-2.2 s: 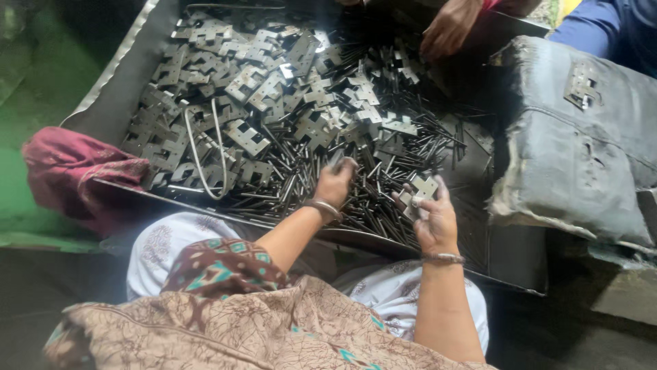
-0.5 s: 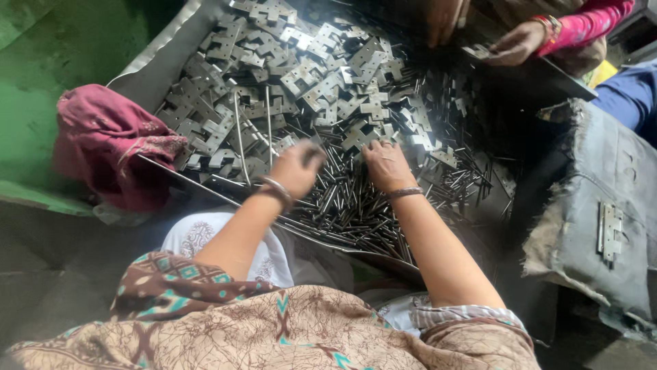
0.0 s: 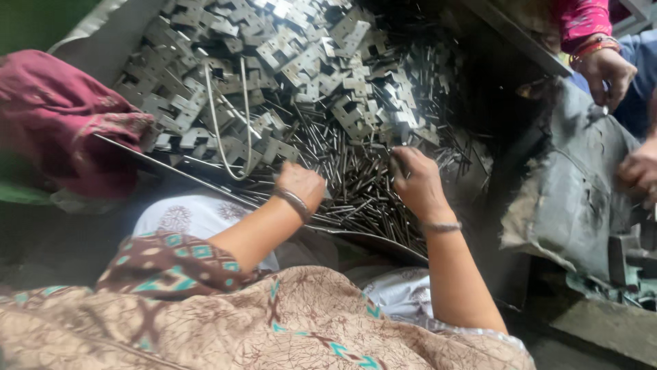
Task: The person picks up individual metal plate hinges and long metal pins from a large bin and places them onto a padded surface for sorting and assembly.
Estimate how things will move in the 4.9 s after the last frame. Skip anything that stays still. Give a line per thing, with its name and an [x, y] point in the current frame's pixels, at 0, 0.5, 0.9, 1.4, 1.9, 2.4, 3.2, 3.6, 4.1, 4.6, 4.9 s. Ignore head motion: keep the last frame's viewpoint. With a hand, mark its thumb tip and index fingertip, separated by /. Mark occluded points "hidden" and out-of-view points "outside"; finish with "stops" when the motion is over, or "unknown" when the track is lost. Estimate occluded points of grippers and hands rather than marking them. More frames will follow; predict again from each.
notched steel hinge leaf: [320, 188] [321, 168] [302, 147] [365, 191] [581, 189] [579, 205] hidden hidden hidden hidden hidden
notched steel hinge leaf: [398, 164] [397, 211] [434, 203] [380, 216] [586, 192] [587, 210] hidden hidden hidden hidden hidden
notched steel hinge leaf: hidden hidden hidden hidden hidden [420, 152] [414, 154] [387, 181] [409, 194] [426, 186] [626, 196]
notched steel hinge leaf: hidden hidden hidden hidden hidden hidden [301, 162] [316, 165] [321, 180] [418, 179] [618, 192]
left hand: [310, 193]/[308, 193] [312, 164]/[314, 161] [302, 132]/[312, 132] [360, 181]/[371, 184] [317, 180]/[306, 147] [323, 172]/[323, 164] [302, 163]/[294, 160] [300, 169]/[301, 160] [318, 156]/[339, 155] [388, 163]/[378, 156] [375, 155]/[363, 130]
right hand: [394, 166]/[392, 153] [390, 213]/[390, 199] [436, 201]/[442, 180] [382, 226]/[381, 191] [575, 210]/[601, 188] [412, 165]/[426, 138] [412, 160]/[422, 141] [406, 189]/[410, 170] [418, 185]/[426, 166] [435, 198]/[436, 175] [612, 220]/[646, 196]

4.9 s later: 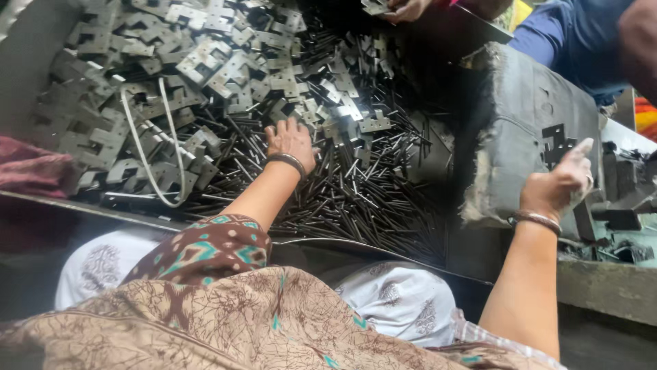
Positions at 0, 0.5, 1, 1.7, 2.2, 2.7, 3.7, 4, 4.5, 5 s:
notched steel hinge leaf: [560, 147] [542, 182] hidden hidden hidden hidden hidden hidden hidden hidden
notched steel hinge leaf: [552, 144] [535, 180] hidden hidden hidden hidden hidden hidden hidden hidden
notched steel hinge leaf: hidden [310, 130] [303, 149] [281, 148] [365, 172] [515, 151] [536, 168] [536, 168] hidden hidden
notched steel hinge leaf: hidden [372, 155] [379, 159] [396, 172] [373, 173] [523, 155] [544, 172] [544, 172] hidden hidden
notched steel hinge leaf: hidden hidden hidden hidden hidden [239, 130] [278, 184] [276, 194] [272, 169] [235, 186]
notched steel hinge leaf: hidden hidden hidden hidden hidden hidden hidden hidden [380, 174] [361, 170]
left hand: [317, 150]/[300, 127] [317, 154]/[305, 141] [300, 158]/[295, 146] [287, 128]/[296, 128] [324, 175]/[309, 161] [243, 154]/[236, 145] [264, 203]/[264, 188] [257, 198]/[258, 197] [256, 184]/[257, 167] [241, 162]/[251, 159]
right hand: [552, 172]/[578, 143] [375, 165]/[376, 143] [387, 154]/[388, 149] [391, 187]/[398, 162] [382, 185]/[382, 162] [521, 173]/[540, 147] [409, 183]/[402, 153] [405, 175]/[402, 160] [378, 182]/[373, 169] [366, 168]/[367, 146]

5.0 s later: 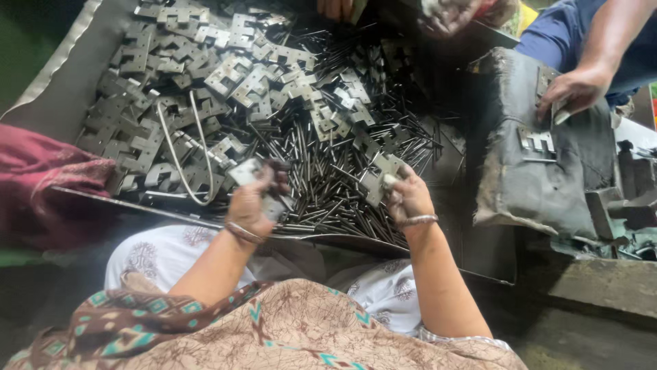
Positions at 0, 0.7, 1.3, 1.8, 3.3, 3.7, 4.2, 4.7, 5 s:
notched steel hinge leaf: [259, 188] [441, 155] [506, 161] [580, 165] [588, 179] stops
notched steel hinge leaf: [381, 177] [450, 157] [505, 169] [586, 173] [596, 184] stops
notched steel hinge leaf: hidden hidden hidden [327, 186] [313, 139] [302, 109] [373, 160] [516, 165] [569, 188]
notched steel hinge leaf: hidden hidden hidden hidden [403, 158] [409, 187] [382, 185] [520, 170] [575, 194]
notched steel hinge leaf: hidden hidden hidden hidden hidden hidden hidden [326, 99] [340, 91]
left hand: [265, 165]/[274, 162] [264, 141]/[246, 122] [275, 174]/[272, 163] [308, 194]/[313, 169] [301, 138]/[303, 139] [307, 114]/[312, 113] [371, 146]/[373, 162] [340, 109]/[305, 99] [353, 109]/[322, 96]
right hand: [386, 174]/[387, 152] [447, 175]/[453, 150] [501, 188]/[520, 160] [552, 183]/[578, 148] [401, 158]/[402, 143] [421, 175]/[417, 164] [387, 203]/[385, 169] [521, 184]/[523, 165] [576, 203]/[584, 185]

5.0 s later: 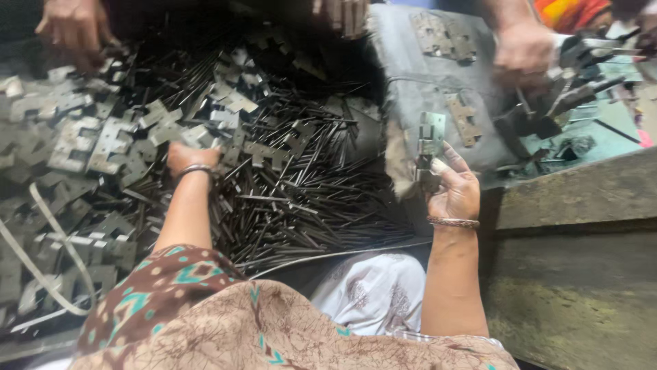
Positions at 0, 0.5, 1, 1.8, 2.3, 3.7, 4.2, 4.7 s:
notched steel hinge leaf: [426, 149] [394, 150] [382, 145] hidden hidden hidden hidden hidden
notched steel hinge leaf: [433, 152] [401, 152] [385, 144] hidden hidden hidden hidden hidden
notched steel hinge leaf: [198, 139] [197, 237] [210, 249] [137, 249] [127, 269] [143, 289] [205, 242] [473, 102]
notched steel hinge leaf: hidden hidden hidden [251, 214] [244, 210] [242, 221] [213, 238] [480, 103]
left hand: [221, 149]/[184, 151] [196, 253]/[169, 237] [216, 267]/[193, 244] [137, 259]/[131, 245] [145, 267]/[136, 261] [101, 260]/[116, 258] [180, 240]/[175, 234] [113, 250]/[104, 243]
right hand: [435, 162]/[438, 140] [407, 161]/[410, 139] [380, 149]/[375, 127] [264, 204]/[254, 195] [271, 220]/[254, 204] [241, 238]/[237, 221] [222, 252]/[212, 228] [461, 124]/[470, 92]

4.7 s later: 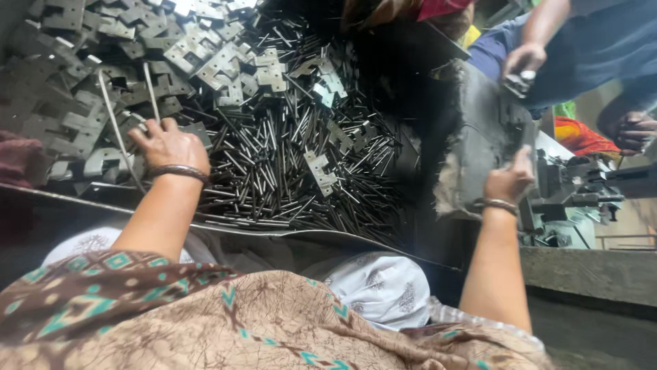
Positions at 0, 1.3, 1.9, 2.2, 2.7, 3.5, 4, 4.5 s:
notched steel hinge leaf: [193, 136] [257, 157] [230, 173] [281, 186] [495, 154] [483, 158] stops
notched steel hinge leaf: [320, 172] [338, 190] [333, 182] [298, 211] [500, 156] [488, 160] stops
notched steel hinge leaf: hidden hidden hidden hidden hidden [213, 163] [289, 167] [282, 174]
left hand: [186, 149]/[175, 140] [258, 158]/[256, 156] [242, 143]/[254, 145] [291, 168]/[303, 176] [190, 163]/[190, 152] [230, 162]/[224, 156] [247, 188]/[253, 168] [248, 196]/[260, 178]
right hand: [501, 167]/[517, 147] [351, 194]/[344, 179] [338, 193]/[338, 171] [307, 210]/[303, 180] [491, 169]/[507, 145] [323, 140]/[323, 118] [313, 119]/[321, 84] [321, 95]/[324, 71]

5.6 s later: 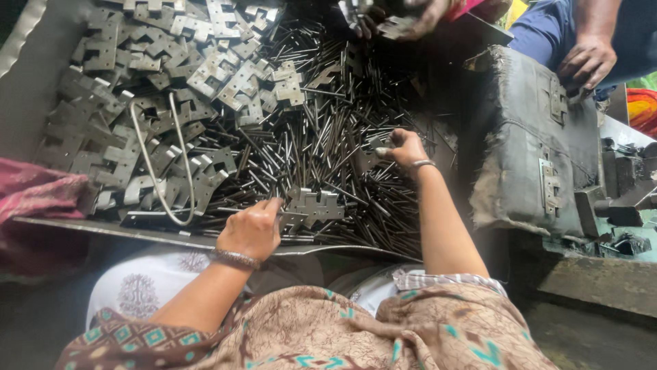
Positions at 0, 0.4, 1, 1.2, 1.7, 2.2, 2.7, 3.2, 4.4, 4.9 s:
notched steel hinge leaf: [296, 214] [257, 176] [260, 201] [241, 202] [300, 246] [472, 191] [544, 173] [543, 219] [543, 219] hidden
notched steel hinge leaf: [372, 156] [385, 208] [338, 192] [329, 191] [317, 241] [476, 197] [549, 175] [550, 222] [550, 222] hidden
notched steel hinge leaf: hidden hidden hidden hidden hidden hidden hidden [215, 157] [312, 204] [492, 180]
notched steel hinge leaf: [320, 206] [320, 206] [320, 206] [320, 206] [320, 206] [320, 206] [320, 206] [316, 220] [320, 259] [514, 199]
left hand: [274, 219]/[278, 203] [243, 179]/[229, 157] [256, 171]/[265, 167] [248, 173]/[256, 168] [291, 179]/[319, 189] [244, 187]/[238, 178] [235, 183]/[229, 170] [243, 161]/[248, 148] [320, 192]/[331, 194] [249, 168]/[221, 142]
right hand: [377, 155]/[386, 143] [398, 190]/[403, 189] [346, 183]/[338, 170] [336, 187]/[335, 180] [333, 219]/[333, 196] [474, 202]/[472, 170] [520, 179]/[542, 153] [347, 220]/[335, 191] [339, 237]/[336, 202] [493, 197]/[514, 175]

